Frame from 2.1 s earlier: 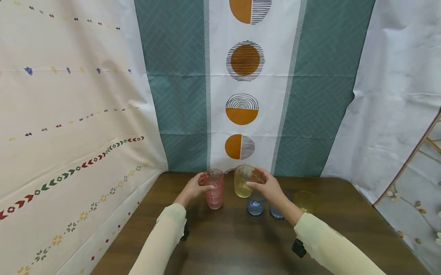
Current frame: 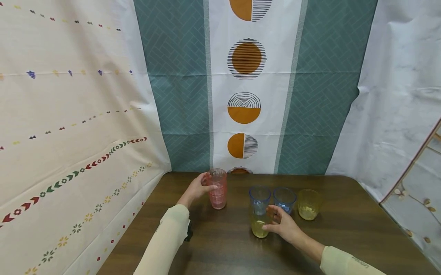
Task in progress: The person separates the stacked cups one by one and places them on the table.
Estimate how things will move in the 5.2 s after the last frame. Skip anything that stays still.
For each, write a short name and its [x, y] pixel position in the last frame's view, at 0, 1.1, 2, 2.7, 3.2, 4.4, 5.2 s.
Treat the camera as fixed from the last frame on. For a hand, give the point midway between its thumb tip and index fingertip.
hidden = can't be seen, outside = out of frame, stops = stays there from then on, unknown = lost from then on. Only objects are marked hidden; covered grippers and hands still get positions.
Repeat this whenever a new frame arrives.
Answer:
right hand: [265, 216] [267, 199] [245, 177] [233, 169] [230, 169] [219, 174] [218, 175]

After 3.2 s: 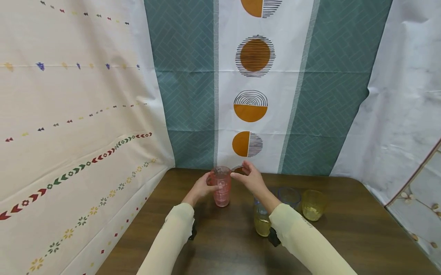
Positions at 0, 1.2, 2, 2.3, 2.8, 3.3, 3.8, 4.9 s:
pink translucent cup: [222, 180] [221, 179] [221, 179] [222, 176] [223, 171] [226, 170] [239, 174] [273, 181]
right hand: [236, 167] [224, 172] [223, 173] [223, 170] [226, 165] [229, 163] [241, 167] [279, 175]

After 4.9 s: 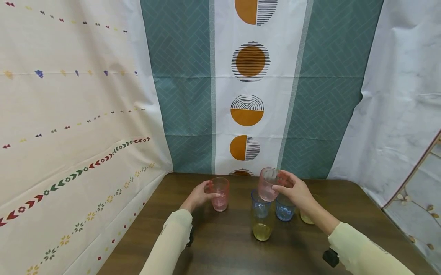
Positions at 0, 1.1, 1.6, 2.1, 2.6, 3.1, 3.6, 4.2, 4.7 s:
pink translucent cup: [269, 184] [285, 198] [287, 206] [288, 216] [288, 223] stops
right hand: [276, 178] [291, 191] [294, 200] [293, 211] [292, 217] [293, 220] [296, 211] [288, 197] [272, 186]

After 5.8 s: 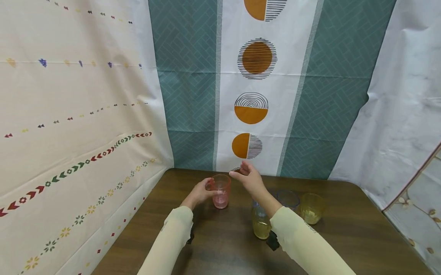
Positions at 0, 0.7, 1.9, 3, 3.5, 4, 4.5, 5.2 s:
pink translucent cup: [220, 189] [220, 189] [221, 189] [221, 189] [221, 190] [221, 188] [222, 178] [233, 170]
right hand: [235, 166] [228, 173] [222, 183] [221, 183] [222, 183] [221, 183] [223, 171] [236, 163]

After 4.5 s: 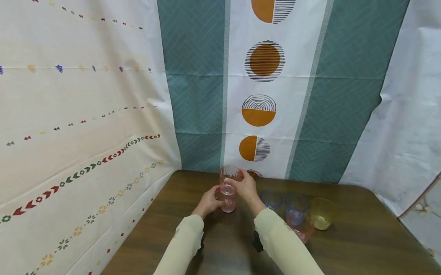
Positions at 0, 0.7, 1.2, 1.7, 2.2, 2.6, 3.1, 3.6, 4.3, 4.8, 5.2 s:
pink translucent cup: [229, 180] [240, 172] [262, 173] [289, 184] [320, 197] [330, 210] [332, 225] [331, 233] stops
right hand: [231, 174] [243, 166] [267, 166] [297, 177] [329, 192] [340, 204] [341, 220] [337, 229] stops

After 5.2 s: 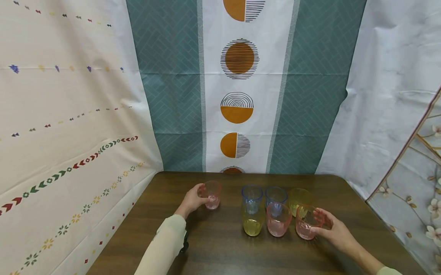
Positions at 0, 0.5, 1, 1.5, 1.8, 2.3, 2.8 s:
pink translucent cup: [212, 195] [213, 192] [215, 193] [218, 198] [220, 202] [224, 210] [225, 215]
left hand: [205, 192] [206, 189] [208, 191] [212, 195] [214, 199] [218, 206] [219, 211]

